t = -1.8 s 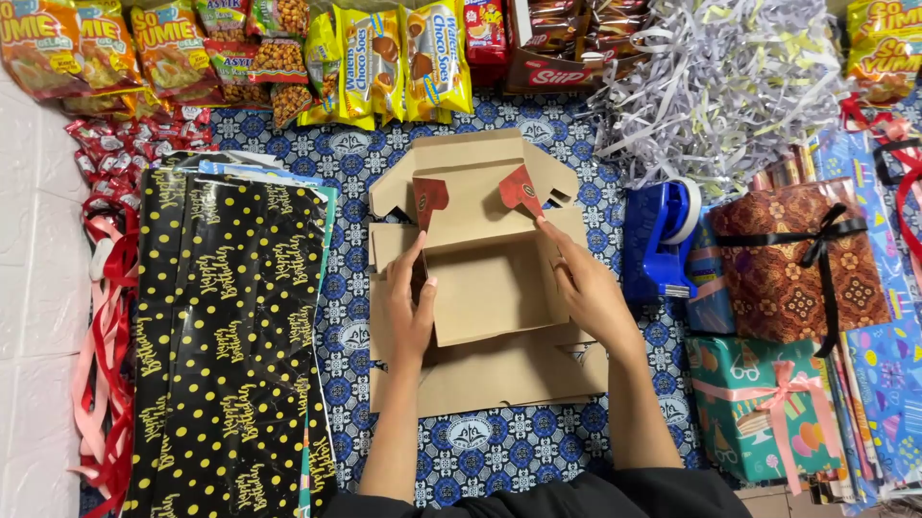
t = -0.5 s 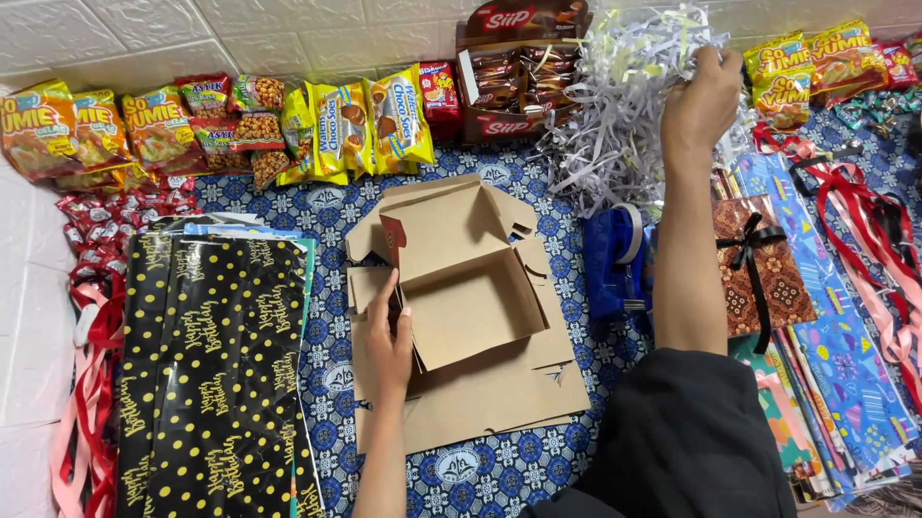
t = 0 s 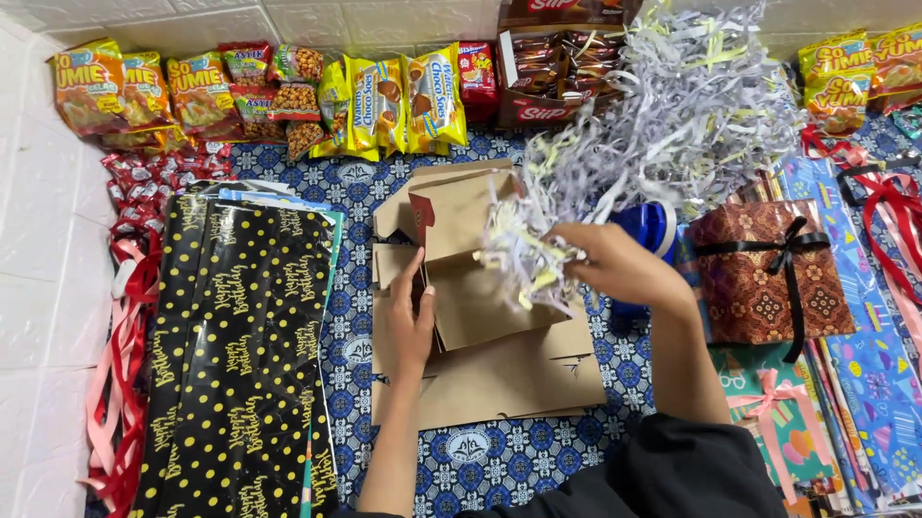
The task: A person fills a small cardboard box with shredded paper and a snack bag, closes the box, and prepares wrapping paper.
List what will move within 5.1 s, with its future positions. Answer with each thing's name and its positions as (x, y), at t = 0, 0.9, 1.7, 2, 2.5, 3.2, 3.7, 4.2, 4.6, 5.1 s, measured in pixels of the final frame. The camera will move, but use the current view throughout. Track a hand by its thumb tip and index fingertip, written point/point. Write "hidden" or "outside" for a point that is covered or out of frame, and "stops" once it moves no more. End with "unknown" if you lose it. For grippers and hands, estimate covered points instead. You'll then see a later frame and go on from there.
handful of shredded paper: (527, 256) (492, 289) (466, 301) (479, 297) (474, 300) (466, 301) (477, 298) (467, 298) stops
right hand: (567, 268)/(543, 244) (562, 227)/(536, 188) (498, 307)/(468, 280) (530, 301)/(507, 272) (521, 293)/(498, 281) (472, 269)/(461, 255) (521, 306)/(530, 323) (480, 260)/(472, 251) (464, 252)/(471, 242) (464, 251)/(458, 235)

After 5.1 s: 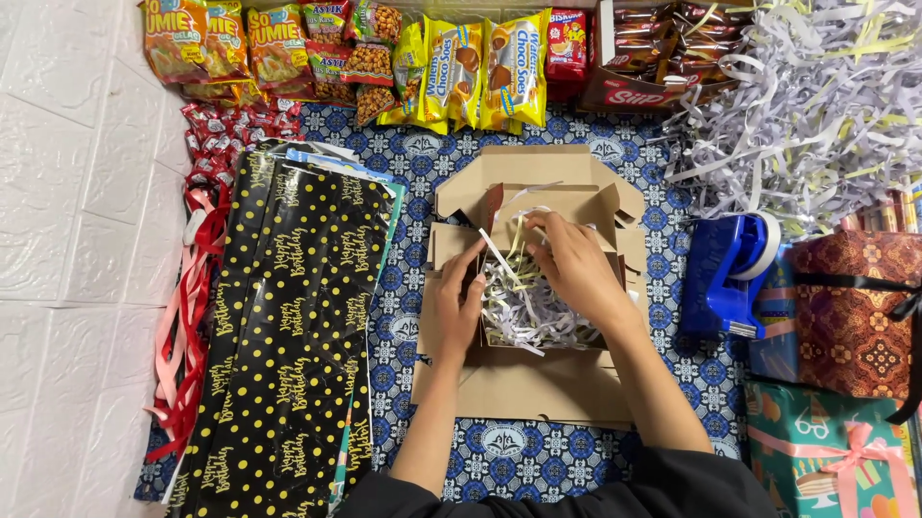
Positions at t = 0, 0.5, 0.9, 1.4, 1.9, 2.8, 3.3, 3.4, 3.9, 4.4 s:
handful of shredded paper: (532, 302) (531, 300) (536, 296) (541, 290) (534, 296) (550, 296) (533, 298) (531, 298) (542, 297) (545, 293)
right hand: (532, 247)/(529, 229) (531, 247)/(528, 222) (552, 262)/(541, 267) (623, 333)/(631, 361) (559, 284)/(558, 297) (494, 286)/(515, 265) (536, 298)/(530, 274) (535, 291)/(530, 272) (517, 295)/(504, 285) (522, 327)/(505, 316)

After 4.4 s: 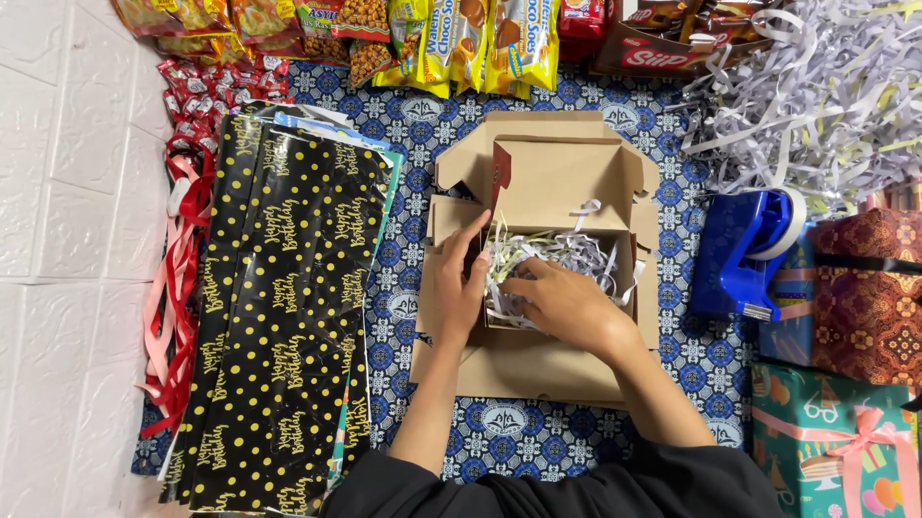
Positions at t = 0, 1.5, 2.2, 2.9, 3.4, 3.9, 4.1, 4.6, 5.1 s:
right hand: (528, 309)/(511, 297) (595, 273)/(589, 268) (636, 273)/(642, 248) (592, 275)/(589, 276) (563, 266)/(547, 258) (528, 265)/(521, 256) (558, 273)/(538, 265) (534, 306)/(533, 267) (523, 298)/(520, 299)

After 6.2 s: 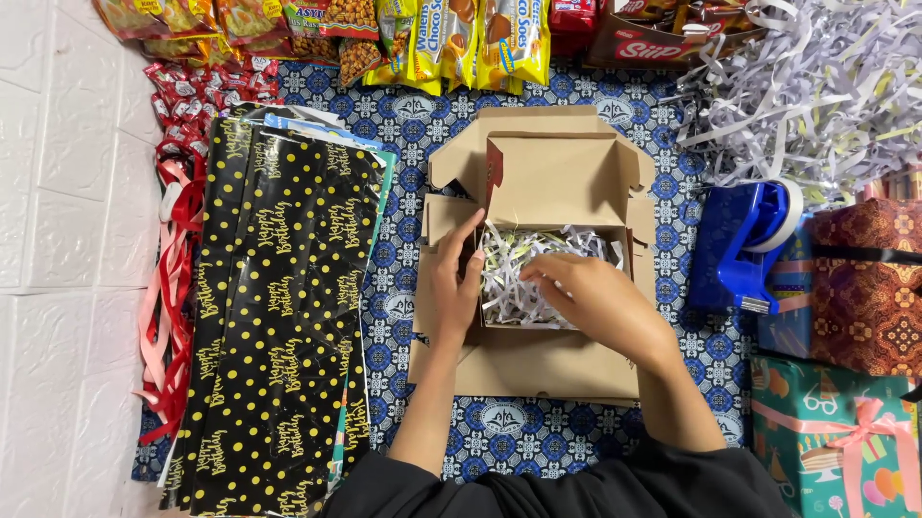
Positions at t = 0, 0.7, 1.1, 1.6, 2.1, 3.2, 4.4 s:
right hand: (542, 283)/(531, 276) (571, 265)/(560, 252) (525, 265)/(515, 255) (530, 312)/(533, 320) (531, 301)/(542, 310) (515, 298)/(516, 303) (559, 256)/(555, 240)

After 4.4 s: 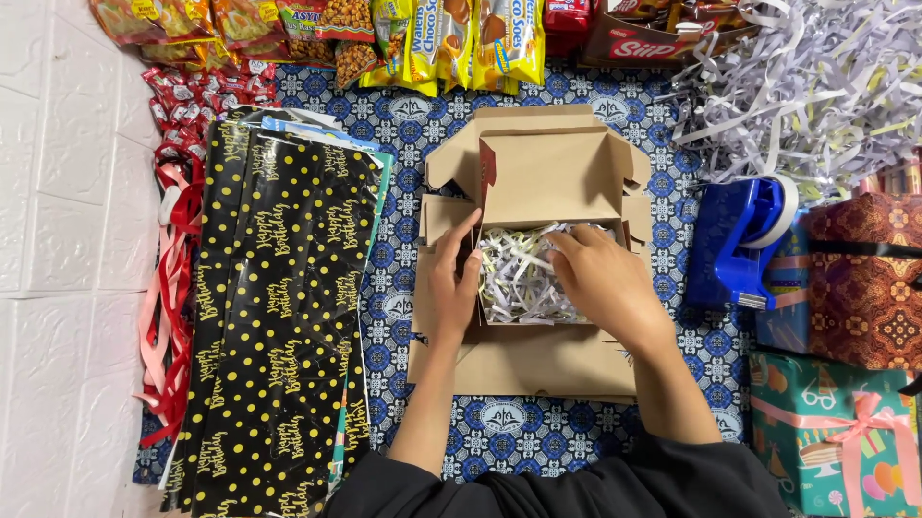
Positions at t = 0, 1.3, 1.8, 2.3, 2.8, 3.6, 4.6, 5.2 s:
handful of shredded paper: (537, 275) (541, 272) (541, 271) (543, 270) (544, 272) (537, 278) (548, 276) (551, 300)
right hand: (556, 253)/(552, 238) (550, 280)/(543, 281) (543, 278)/(539, 279) (539, 296)/(543, 296) (578, 284)/(589, 291) (532, 243)/(517, 232) (515, 252)/(508, 254) (534, 165)/(529, 164)

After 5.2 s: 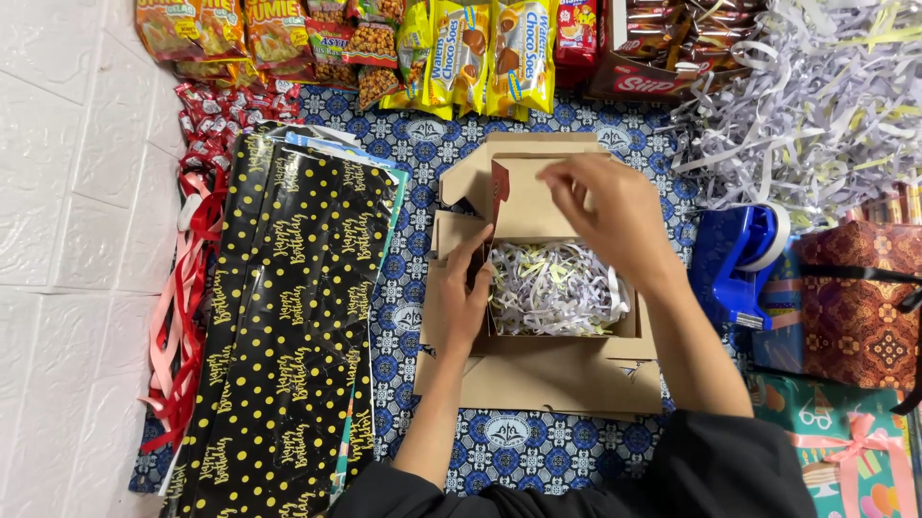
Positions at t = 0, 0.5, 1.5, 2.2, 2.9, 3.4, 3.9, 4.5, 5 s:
yellow Walens Choco Soes snack bag: (521, 56) (529, 50) (550, 250) (568, 237) (573, 243) (599, 250) (562, 279) (550, 273) (548, 271)
left hand: (488, 261)/(489, 224) (489, 262)/(492, 231) (460, 208)/(483, 183) (514, 235)/(511, 207) (523, 221)/(524, 215) (536, 226)/(518, 186) (436, 225)/(448, 213) (457, 232)/(474, 227) (487, 233)/(495, 206)
right hand: (549, 184)/(544, 183) (518, 86)/(501, 34) (586, 300)/(551, 305) (639, 232)/(621, 193) (631, 219)/(611, 224) (652, 228)/(644, 232) (602, 251)/(609, 231) (553, 312)/(538, 261) (553, 304)/(537, 255)

